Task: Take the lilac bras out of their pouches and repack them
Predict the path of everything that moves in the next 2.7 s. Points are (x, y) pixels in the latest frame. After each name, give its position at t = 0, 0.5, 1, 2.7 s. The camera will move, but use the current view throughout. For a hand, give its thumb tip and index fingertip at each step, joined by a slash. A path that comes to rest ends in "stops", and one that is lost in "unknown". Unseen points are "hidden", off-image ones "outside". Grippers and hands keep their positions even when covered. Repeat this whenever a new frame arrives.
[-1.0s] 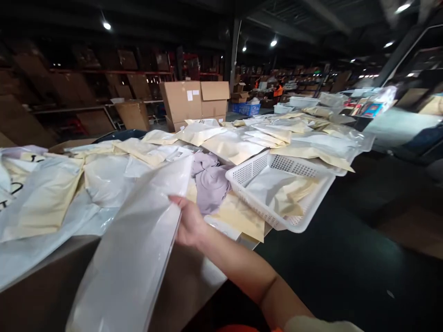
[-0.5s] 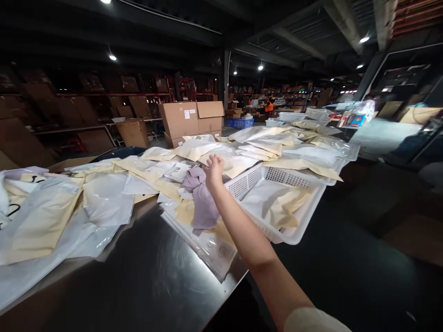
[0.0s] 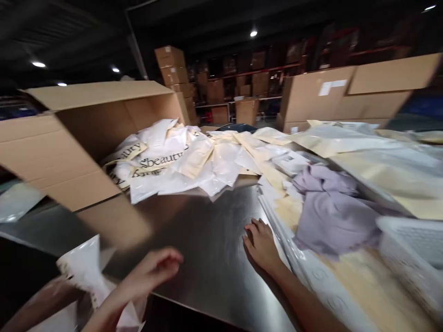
frosted cream-edged pouch with barcode label: (179, 182) (181, 184) (184, 240) (205, 282)
frosted pouch with cream edge: (195, 159) (195, 159) (186, 197) (191, 202)
left hand: (178, 259)/(178, 254) (209, 197)/(201, 190) (210, 306)/(207, 267) outside
right hand: (245, 236)/(244, 231) (245, 233)/(246, 230) (233, 235)/(235, 234) unknown

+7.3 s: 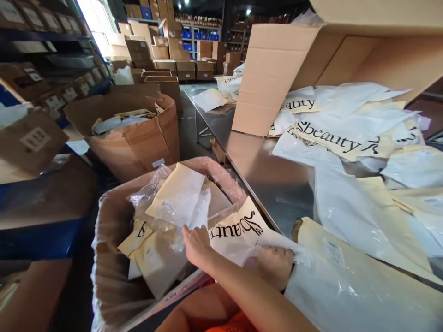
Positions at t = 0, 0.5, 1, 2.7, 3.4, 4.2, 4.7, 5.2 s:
frosted cream-edged pouch with barcode label: hidden outside outside outside (333, 290) outside stops
Sbeauty pouch with handwritten marking: (239, 235) (254, 185) (269, 133) (270, 161) stops
right hand: (190, 247)/(184, 233) (232, 326)/(231, 325) unknown

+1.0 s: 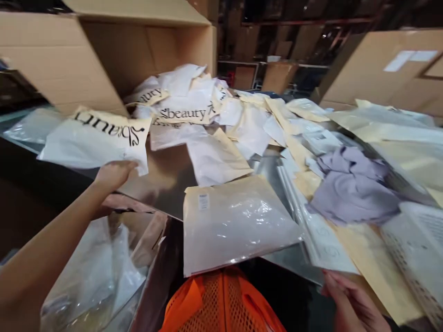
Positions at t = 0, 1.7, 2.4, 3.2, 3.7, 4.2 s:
frosted cream-edged pouch with barcode label: (235, 221) (233, 227) (215, 220) (221, 241) stops
Sbeauty pouch with handwritten marking: (97, 141) (128, 163) stops
lilac bra: hidden hidden (282, 212) (250, 216) (243, 224) (249, 223)
left hand: (128, 163)/(139, 165) (217, 187)/(227, 185) (243, 290)/(252, 253) (228, 213)/(240, 195) (230, 219)/(234, 216) (223, 216)/(225, 215)

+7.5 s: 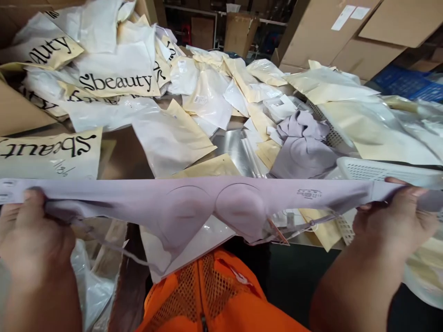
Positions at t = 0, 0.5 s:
right hand: (419, 185)/(388, 183) (410, 172)/(372, 172)

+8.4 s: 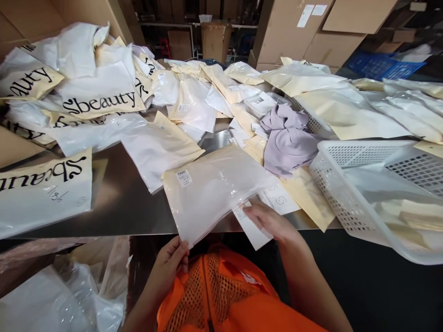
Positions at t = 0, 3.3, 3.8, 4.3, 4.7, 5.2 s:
frosted pouch with cream edge: (161, 148) (161, 148) (165, 149) (175, 179) (175, 189) (178, 200)
right hand: (243, 210)/(246, 219) (360, 164)/(362, 147) (228, 221)/(224, 210) (240, 210)/(238, 204) (227, 190)/(231, 192) (220, 221)/(231, 226)

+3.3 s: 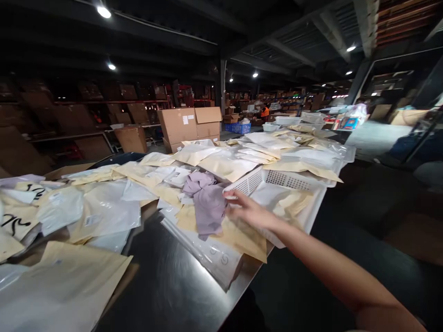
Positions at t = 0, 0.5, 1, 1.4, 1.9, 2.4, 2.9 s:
frosted pouch with cream edge: (62, 290) (58, 298) outside outside outside outside outside
right hand: (229, 208)/(226, 196) outside/(175, 329) (188, 311)/(185, 302) (169, 292)/(176, 290) outside outside outside

